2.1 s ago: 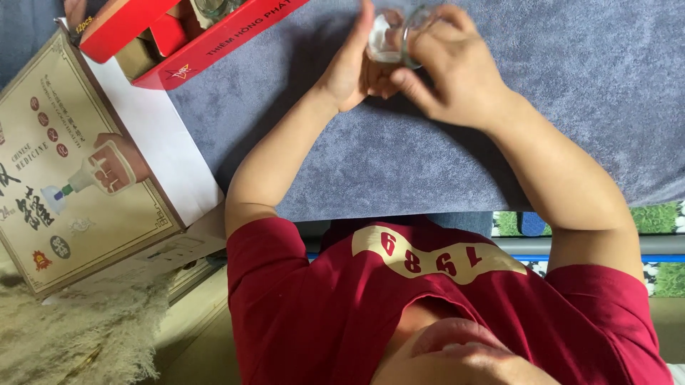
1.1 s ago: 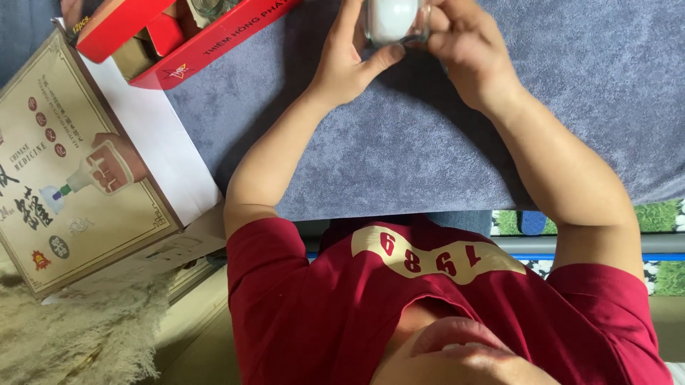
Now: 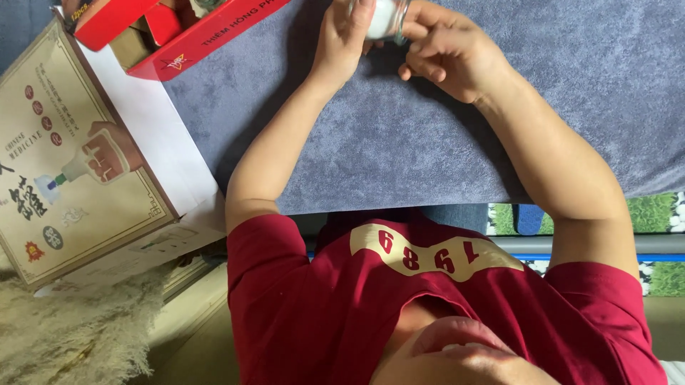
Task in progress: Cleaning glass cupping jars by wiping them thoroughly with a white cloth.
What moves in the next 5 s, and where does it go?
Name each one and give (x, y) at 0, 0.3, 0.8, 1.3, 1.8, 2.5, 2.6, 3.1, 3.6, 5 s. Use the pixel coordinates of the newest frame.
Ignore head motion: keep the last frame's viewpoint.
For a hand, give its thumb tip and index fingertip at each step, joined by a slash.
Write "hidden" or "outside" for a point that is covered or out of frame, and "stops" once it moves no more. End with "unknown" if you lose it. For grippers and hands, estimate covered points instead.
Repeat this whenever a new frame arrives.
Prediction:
clear glass cupping jar: (382, 19) (381, 18) (385, 23) (411, 7) (395, 16) (395, 19) (398, 17) (401, 14) (388, 23) (372, 9)
white wiping cloth: (381, 18) (373, 16) (379, 26) (405, 8) (393, 20) (384, 29) (392, 25) (398, 13) (381, 34) (393, 10)
left hand: outside/(371, 30) outside/(372, 24) (374, 3)/(377, 19) outside/(405, 18) (387, 26)/(390, 1) (369, 1)/(392, 29) (378, 8)/(388, 20) (377, 17)/(390, 3) (377, 10)/(385, 24) outside
right hand: (419, 57)/(392, 30) (407, 63)/(393, 30) (410, 72)/(374, 21) (409, 24)/(416, 29) (402, 46)/(389, 21) (397, 43)/(389, 27) (400, 39)/(392, 22) (417, 21)/(409, 20) (406, 44)/(379, 19) (400, 26)/(395, 23)

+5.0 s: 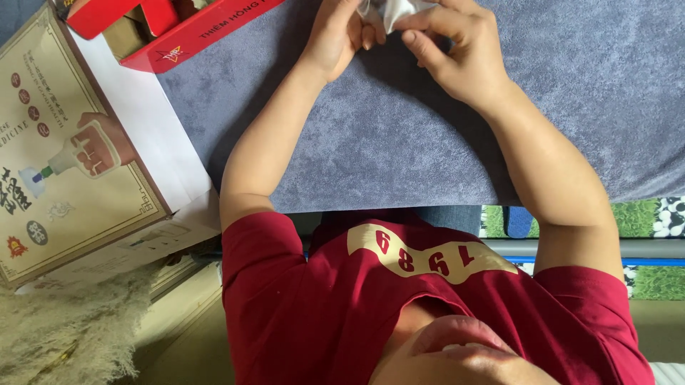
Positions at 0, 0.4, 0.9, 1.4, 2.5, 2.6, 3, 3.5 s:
clear glass cupping jar: (377, 11) (385, 8) (402, 12) (401, 17) (388, 30) (391, 30) (394, 28) (392, 14)
white wiping cloth: (398, 12) (412, 16) (420, 27) (411, 17) (401, 23) (402, 25) (396, 41) (441, 4)
left hand: outside (384, 0)/outside (398, 19)/outside (415, 41)/outside (377, 2)/(385, 12) (381, 5)/(385, 12) (398, 24)/(387, 2) outside/(375, 14)
right hand: (405, 28)/(400, 25) (415, 18)/(423, 15) (421, 8)/(423, 27) (427, 3)/(428, 29) (393, 68)/(387, 40) (394, 71)/(388, 41) (396, 66)/(403, 66) outside/(452, 2)

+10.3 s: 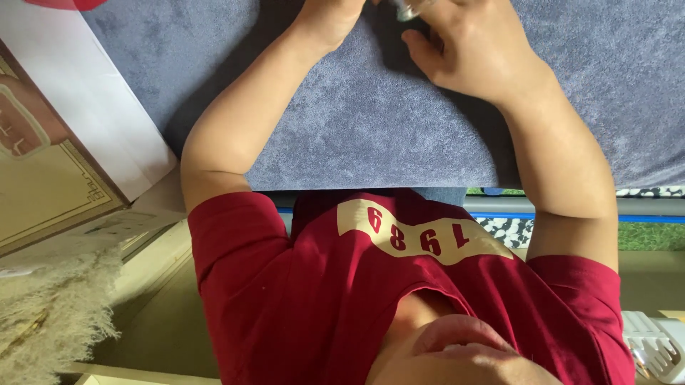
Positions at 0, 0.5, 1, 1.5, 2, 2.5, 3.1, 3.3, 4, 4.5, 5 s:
clear glass cupping jar: hidden hidden (417, 1) (412, 2) (407, 3) (411, 1) outside outside outside outside outside
white wiping cloth: hidden hidden outside hidden hidden hidden (415, 9) (420, 16) outside outside outside
right hand: (415, 35)/(406, 9) (490, 5)/(497, 8) (411, 19)/(407, 20) outside/(501, 5) (406, 19)/(400, 20) outside/(500, 17) outside (435, 0)/(439, 12) outside (409, 31)/outside (423, 3)/outside

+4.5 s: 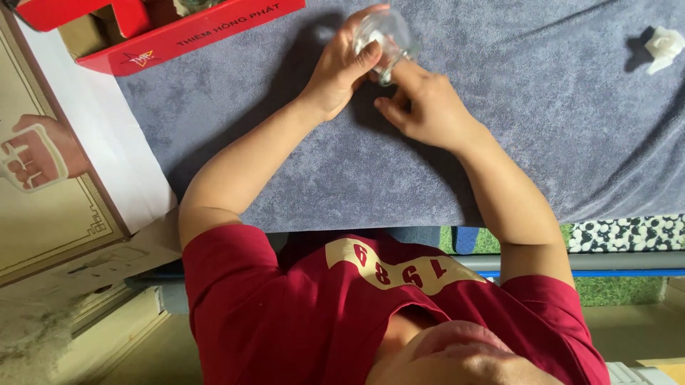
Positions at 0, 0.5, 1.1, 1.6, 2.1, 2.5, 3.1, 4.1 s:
clear glass cupping jar: (385, 44) (385, 42) (381, 59) (376, 73) (382, 66) (388, 60) (389, 58) (383, 82)
white wiping cloth: (372, 46) (379, 46) (348, 109) (365, 69) (372, 73) (367, 77) (363, 72) (401, 49)
left hand: (379, 50)/(385, 11) (378, 62)/(374, 18) (349, 19)/(400, 33) (353, 21)/(386, 54) (366, 26)/(397, 51) (370, 26)/(395, 50) (369, 25)/(403, 51) (383, 29)/(408, 50)
right hand: (382, 102)/(376, 70) (391, 81)/(383, 67) (355, 128)/(344, 77) (374, 91)/(371, 37) (370, 94)/(379, 33) (375, 81)/(363, 48) (376, 76)/(369, 30) (416, 65)/(393, 36)

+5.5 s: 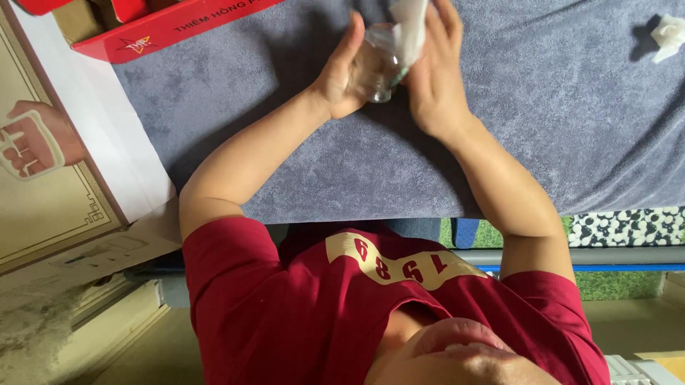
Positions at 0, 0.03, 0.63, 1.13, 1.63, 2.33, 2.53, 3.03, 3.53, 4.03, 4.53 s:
clear glass cupping jar: (378, 64) (371, 60) (392, 53) (375, 64) (377, 64) (379, 64) (374, 57) (390, 62) (401, 64) (410, 68) (401, 66)
white wiping cloth: (409, 30) (399, 41) (439, 20) (380, 53) (374, 64) (407, 45) (405, 44) (400, 42) (453, 17) outside (437, 19)
left hand: (354, 16)/(403, 36) (352, 10)/(400, 33) (360, 7)/(414, 40) (361, 7)/(414, 34) (376, 14)/(403, 43) (362, 20)/(403, 43) (359, 11)/(399, 36) (370, 17)/(413, 69) (396, 40)/(421, 66) (402, 45)/(429, 60) (388, 46)/(424, 55)
right hand: (411, 54)/(398, 13) (396, 65)/(397, 12) (439, 35)/(431, 29) (394, 65)/(381, 21) (387, 62)/(372, 23) (424, 47)/(409, 34) (383, 70)/(388, 21) (421, 40)/(396, 31) (495, 1)/outside (489, 13)/outside (450, 28)/(444, 4)

